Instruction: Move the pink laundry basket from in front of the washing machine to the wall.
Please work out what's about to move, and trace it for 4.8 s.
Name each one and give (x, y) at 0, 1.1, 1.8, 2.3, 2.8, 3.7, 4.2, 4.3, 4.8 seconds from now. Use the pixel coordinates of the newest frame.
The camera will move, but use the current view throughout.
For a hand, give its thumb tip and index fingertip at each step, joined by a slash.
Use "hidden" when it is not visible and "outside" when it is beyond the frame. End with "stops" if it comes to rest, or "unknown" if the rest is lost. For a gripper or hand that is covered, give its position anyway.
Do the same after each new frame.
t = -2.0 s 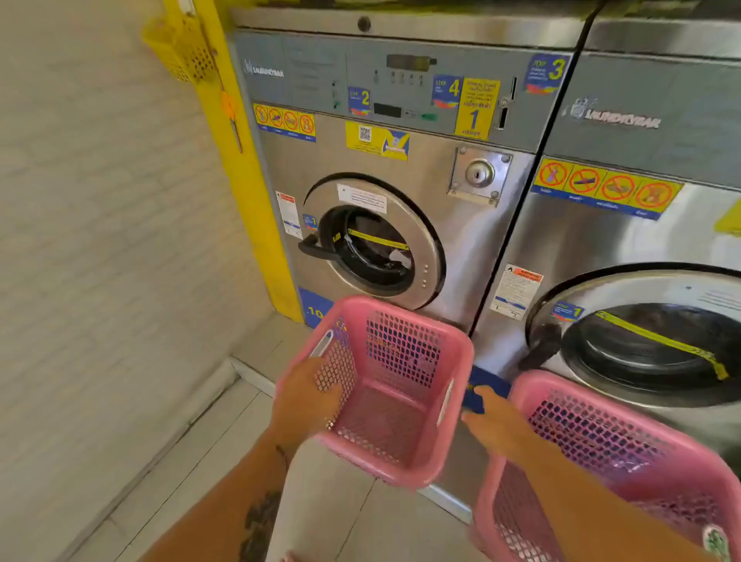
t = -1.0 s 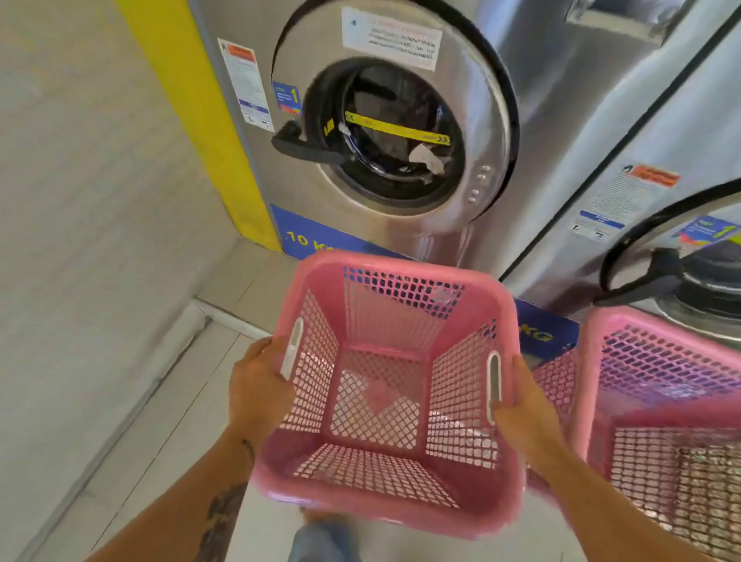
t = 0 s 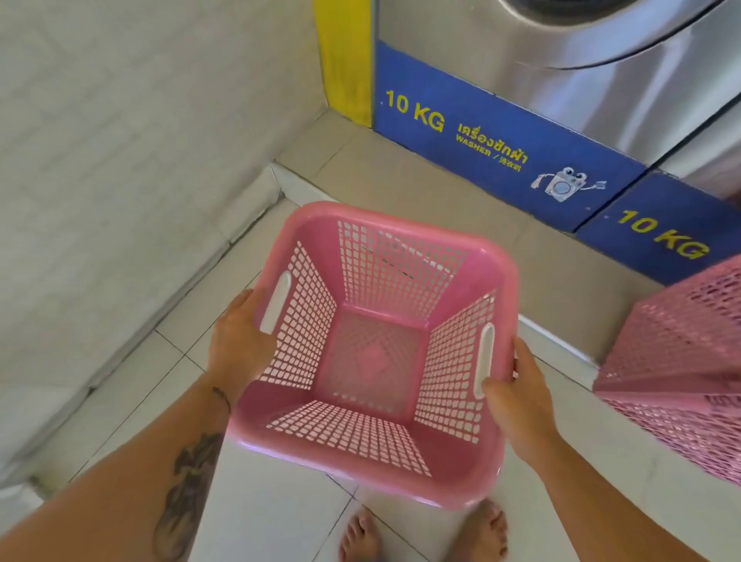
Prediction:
pink laundry basket: (375, 353) (342, 316) stops
pink laundry basket: (683, 365) (683, 365) (696, 377) (630, 496) (599, 488) (661, 508) stops
left hand: (259, 337)/(268, 281) outside outside (665, 487)/(689, 409) (593, 499)/(590, 427) outside outside outside outside
right hand: (490, 387)/(493, 342) outside outside outside outside outside outside outside outside

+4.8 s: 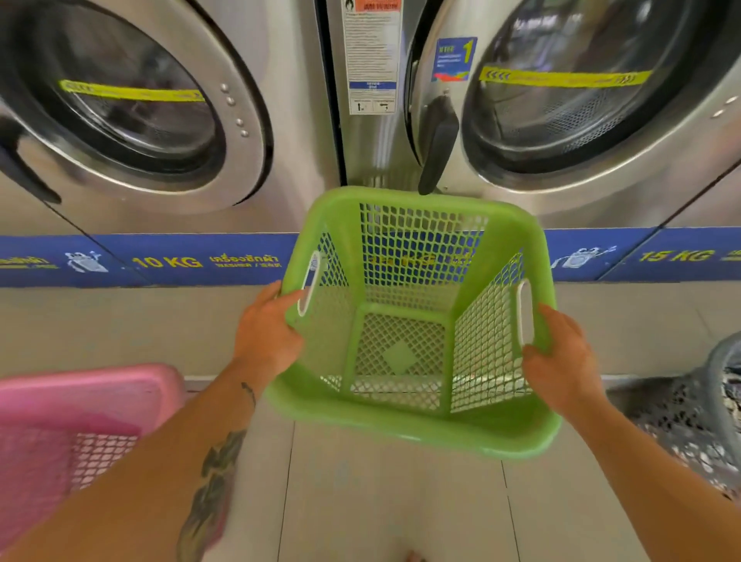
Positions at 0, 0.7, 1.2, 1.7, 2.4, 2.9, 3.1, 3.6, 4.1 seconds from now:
pink laundry basket: (75, 440) (75, 440) (75, 440) (75, 440) (75, 440) (75, 440) (75, 440) outside outside
green laundry basket: (413, 324) (346, 482) (345, 487) (334, 464) (334, 464) hidden hidden hidden hidden
left hand: (285, 333)/(300, 290) (150, 556)/(157, 477) outside/(191, 517) outside outside outside outside outside outside
right hand: (533, 355)/(539, 311) (425, 548)/(444, 476) outside/(436, 523) outside/(294, 509) outside outside outside outside outside

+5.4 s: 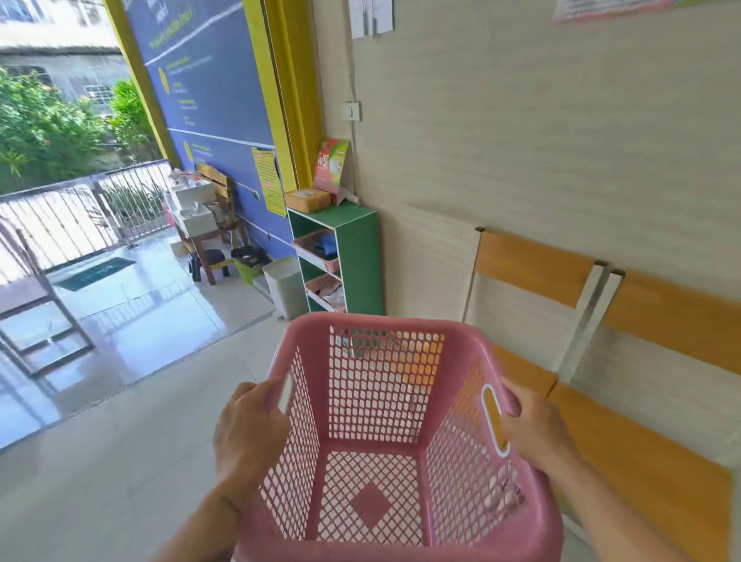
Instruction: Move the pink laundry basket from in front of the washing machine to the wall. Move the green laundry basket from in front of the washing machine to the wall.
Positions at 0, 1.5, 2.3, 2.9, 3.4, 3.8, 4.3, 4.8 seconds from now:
pink laundry basket: (388, 446) (360, 321) (377, 330) stops
left hand: (272, 409)/(288, 378) (333, 288)/(346, 276) (347, 291)/(358, 289) (421, 282)/(438, 287) (602, 547)/outside unknown
right hand: (498, 410)/(497, 376) (390, 318)/(402, 314) (395, 311)/(411, 312) (429, 316)/(461, 321) outside unknown

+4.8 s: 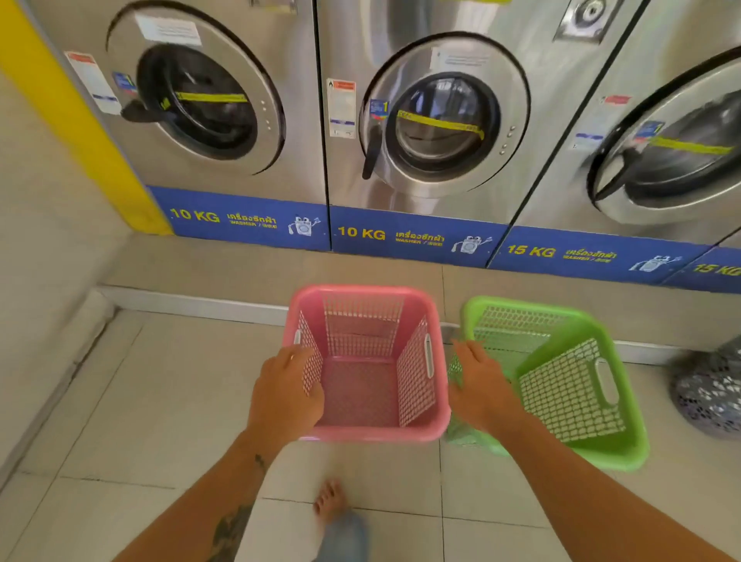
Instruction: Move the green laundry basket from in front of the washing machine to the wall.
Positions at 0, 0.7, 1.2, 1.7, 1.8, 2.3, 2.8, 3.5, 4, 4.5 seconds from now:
pink laundry basket: (366, 365) (369, 376) (353, 391) outside outside hidden hidden hidden hidden hidden
left hand: (316, 388)/(311, 354) (293, 354)/(292, 323) (246, 355)/(232, 329) outside unknown
right hand: (450, 382)/(451, 344) (431, 354)/(427, 325) (442, 330)/(431, 297) (384, 429)/(342, 370) (331, 520)/(275, 455) unknown

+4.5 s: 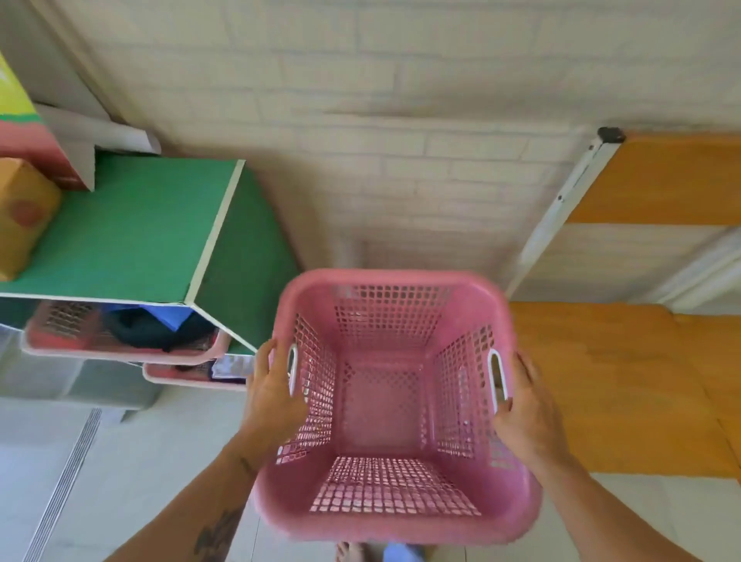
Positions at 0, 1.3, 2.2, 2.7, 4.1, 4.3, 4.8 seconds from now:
pink laundry basket: (394, 403) (406, 415) stops
left hand: (295, 397)/(293, 338) (487, 493)/(495, 422) unknown
right hand: (503, 409)/(506, 352) outside unknown

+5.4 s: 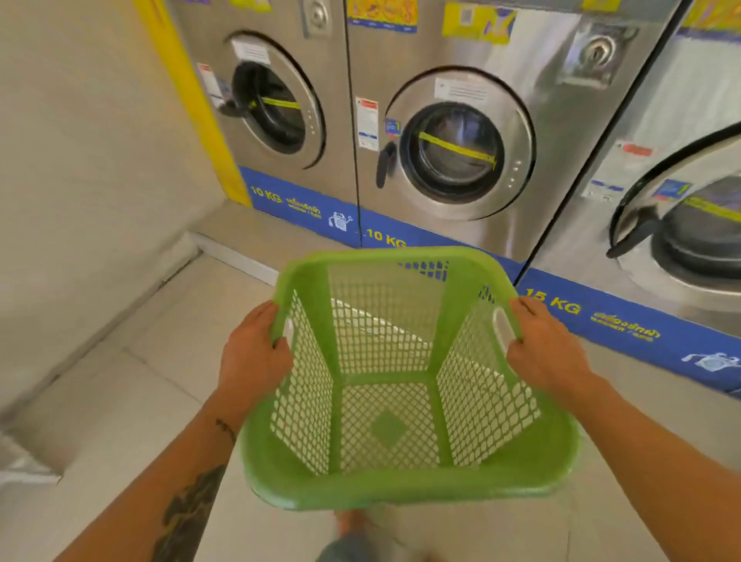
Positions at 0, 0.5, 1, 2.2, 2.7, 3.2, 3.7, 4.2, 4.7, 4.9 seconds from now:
green laundry basket: (403, 382) outside outside hidden hidden hidden hidden hidden hidden hidden
left hand: (272, 344)/(269, 308) outside unknown
right hand: (515, 346)/(506, 303) (148, 417)/(131, 373) outside unknown

